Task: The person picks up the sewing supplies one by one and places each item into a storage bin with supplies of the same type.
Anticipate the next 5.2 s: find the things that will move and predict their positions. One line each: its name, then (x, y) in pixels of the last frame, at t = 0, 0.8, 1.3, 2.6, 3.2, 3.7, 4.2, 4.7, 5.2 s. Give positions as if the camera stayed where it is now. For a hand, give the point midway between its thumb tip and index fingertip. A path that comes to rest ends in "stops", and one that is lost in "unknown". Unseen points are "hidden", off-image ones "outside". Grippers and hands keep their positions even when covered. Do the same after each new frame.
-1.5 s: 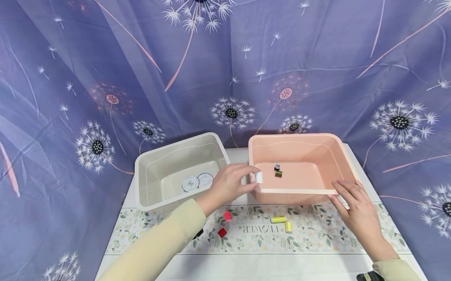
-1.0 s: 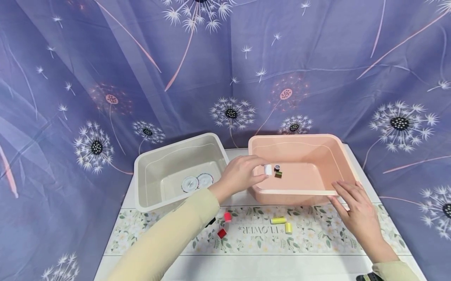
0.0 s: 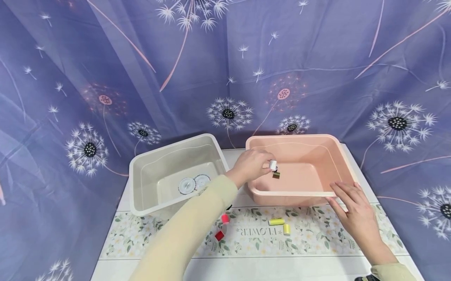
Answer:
white thread spool: (273, 165) (272, 166) (267, 181) stops
left hand: (276, 166) (274, 168) (275, 164) (251, 177) (238, 191) (233, 204) (231, 210) (229, 212) (228, 213)

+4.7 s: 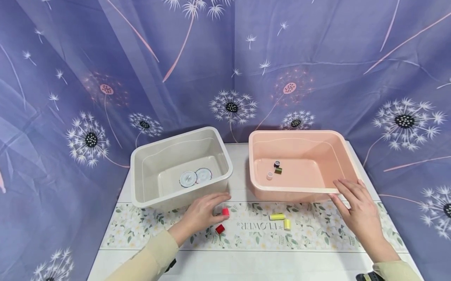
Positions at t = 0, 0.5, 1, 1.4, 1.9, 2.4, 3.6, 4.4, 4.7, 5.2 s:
coral pink thread spool: (225, 212) (225, 212) (225, 212) (225, 212) (225, 212) (225, 212) (225, 210) (235, 206) (240, 200) (246, 189)
left hand: (231, 207) (230, 208) (229, 209) (228, 210) (228, 212) (229, 212) (229, 212) (239, 207) (244, 202) (251, 190)

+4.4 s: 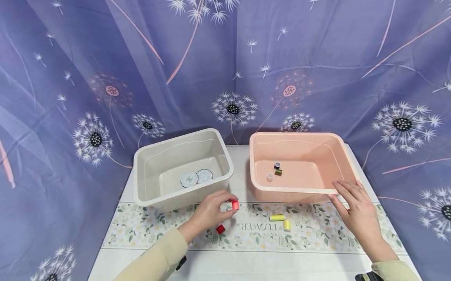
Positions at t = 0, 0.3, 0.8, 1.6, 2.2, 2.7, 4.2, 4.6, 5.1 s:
coral pink thread spool: (235, 205) (240, 200) (246, 188) (260, 174) (270, 166) (271, 161) stops
left hand: (239, 206) (244, 201) (251, 189) (264, 176) (275, 169) (275, 163) (273, 158) (272, 161) (271, 162)

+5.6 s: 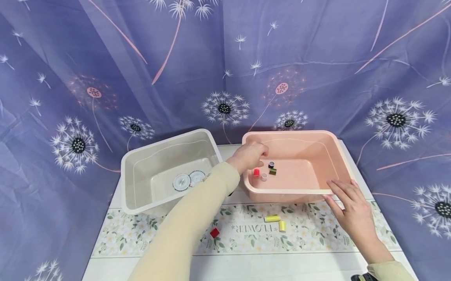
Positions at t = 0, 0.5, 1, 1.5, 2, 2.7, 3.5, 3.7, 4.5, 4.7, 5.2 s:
left hand: (267, 162) (271, 164) (266, 168) (250, 178) (238, 197) (226, 216) (220, 228) (219, 230) (217, 233) (218, 233) (219, 237)

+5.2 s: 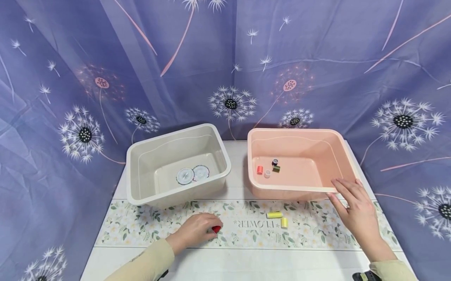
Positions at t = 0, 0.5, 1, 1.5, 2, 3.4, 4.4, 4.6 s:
dark red thread spool: (216, 229) (216, 225) (219, 218) (223, 207) (232, 196) (261, 165) (271, 152) (271, 151)
left hand: (222, 231) (221, 227) (225, 220) (230, 209) (239, 197) (266, 167) (273, 157) (272, 155)

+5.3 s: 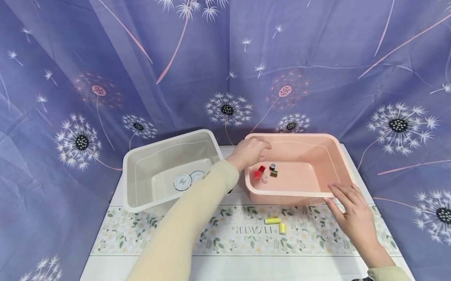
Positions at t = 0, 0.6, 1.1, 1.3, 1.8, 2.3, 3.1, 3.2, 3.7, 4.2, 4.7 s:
left hand: (271, 154) (273, 157) (276, 164) (273, 168) (264, 182) (259, 197) (258, 220) (259, 221) (263, 220) (265, 220) (269, 223)

